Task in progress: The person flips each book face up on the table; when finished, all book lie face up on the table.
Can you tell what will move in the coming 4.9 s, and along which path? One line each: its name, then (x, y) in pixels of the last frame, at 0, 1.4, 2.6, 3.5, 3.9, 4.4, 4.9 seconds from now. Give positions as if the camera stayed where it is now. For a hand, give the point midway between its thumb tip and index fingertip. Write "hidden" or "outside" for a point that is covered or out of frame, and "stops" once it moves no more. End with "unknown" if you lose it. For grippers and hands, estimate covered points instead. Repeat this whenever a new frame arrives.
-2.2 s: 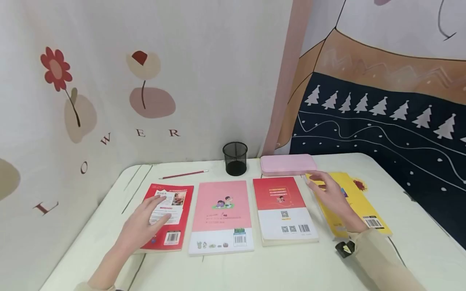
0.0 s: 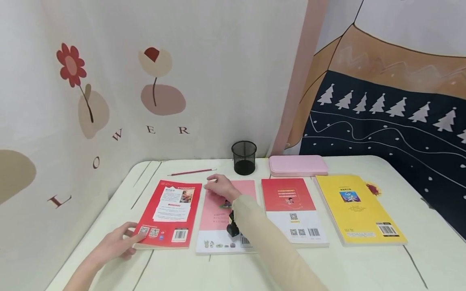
red storybook with colorful illustrated cover: (170, 213) (170, 214) (174, 213) (184, 197) (189, 195) (191, 195) (193, 195)
left hand: (136, 233) (136, 239) (139, 236) (139, 214) (143, 210) (148, 217) (151, 219)
right hand: (199, 183) (190, 190) (197, 183) (211, 171) (215, 167) (216, 164) (217, 163)

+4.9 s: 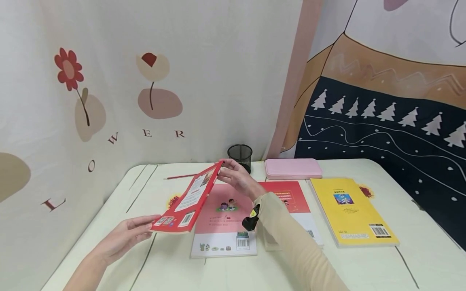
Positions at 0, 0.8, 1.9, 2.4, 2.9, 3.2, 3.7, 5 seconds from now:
red storybook with colorful illustrated cover: (189, 197) (188, 196) (190, 194) (184, 186) (178, 181) (179, 186) (180, 203) (174, 202)
left hand: (147, 221) (149, 223) (150, 217) (145, 212) (141, 211) (143, 211) (132, 211) (127, 222)
right hand: (213, 166) (218, 164) (219, 167) (215, 175) (214, 180) (214, 180) (215, 185) (203, 181)

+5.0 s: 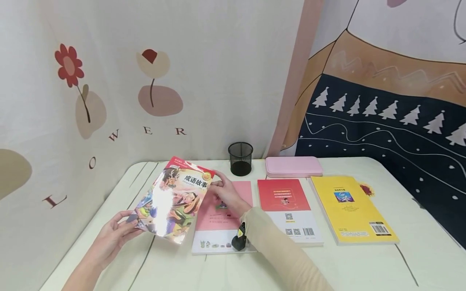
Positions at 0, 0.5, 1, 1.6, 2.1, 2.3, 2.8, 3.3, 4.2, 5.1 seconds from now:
red storybook with colorful illustrated cover: (175, 199) (172, 199) (169, 204) (164, 212) stops
left hand: (128, 219) (128, 221) (131, 228) (125, 234) (123, 235) (123, 235) (143, 219) (173, 221) (191, 232) (191, 237)
right hand: (203, 179) (195, 187) (189, 191) (182, 199) (181, 198) (184, 196) (199, 187) (218, 178) (241, 181) (243, 187)

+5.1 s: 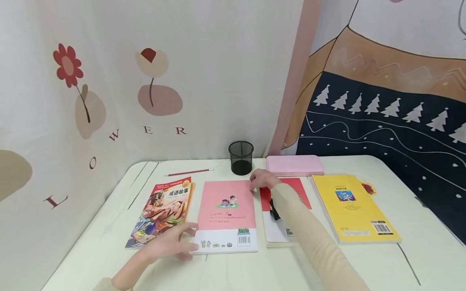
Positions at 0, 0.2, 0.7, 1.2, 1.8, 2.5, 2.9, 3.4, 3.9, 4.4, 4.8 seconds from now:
pink and white book with cartoon children: (226, 214) (226, 214) (226, 213) (227, 214) (227, 211) (230, 210) (226, 203) (226, 198) stops
left hand: (191, 237) (191, 238) (191, 238) (191, 238) (189, 235) (191, 241) (186, 233) (183, 222) (188, 219) (188, 222) (189, 226)
right hand: (243, 186) (243, 187) (243, 182) (246, 179) (249, 172) (250, 173) (250, 170) (252, 162) (253, 157) (251, 156) (250, 155)

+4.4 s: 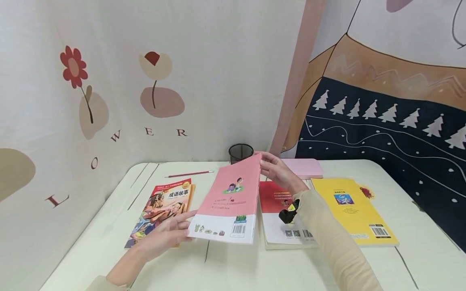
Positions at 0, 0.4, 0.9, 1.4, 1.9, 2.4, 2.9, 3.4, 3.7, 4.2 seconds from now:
pink and white book with cartoon children: (229, 199) (229, 199) (229, 202) (226, 192) (226, 191) (223, 191) (219, 193) (216, 192) (215, 193) (213, 197)
left hand: (189, 222) (189, 227) (192, 230) (191, 227) (192, 223) (189, 218) (180, 216) (177, 214) (178, 216) (178, 227)
right hand: (251, 158) (250, 157) (250, 157) (253, 154) (255, 153) (251, 154) (247, 164) (244, 175) (243, 175) (237, 173)

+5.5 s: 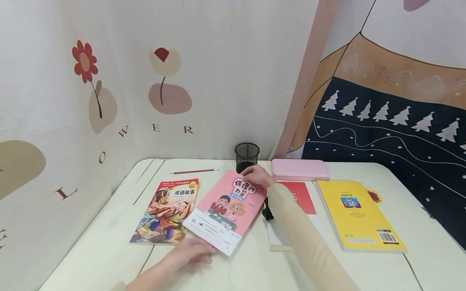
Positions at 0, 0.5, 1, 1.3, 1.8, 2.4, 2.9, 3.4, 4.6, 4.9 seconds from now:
left hand: (207, 250) (214, 257) (214, 257) (211, 256) (185, 226) (185, 230) (185, 235) (186, 241) (214, 223) (229, 227)
right hand: (235, 178) (228, 180) (225, 180) (231, 175) (246, 183) (248, 188) (245, 187) (241, 185) (263, 188) (273, 191)

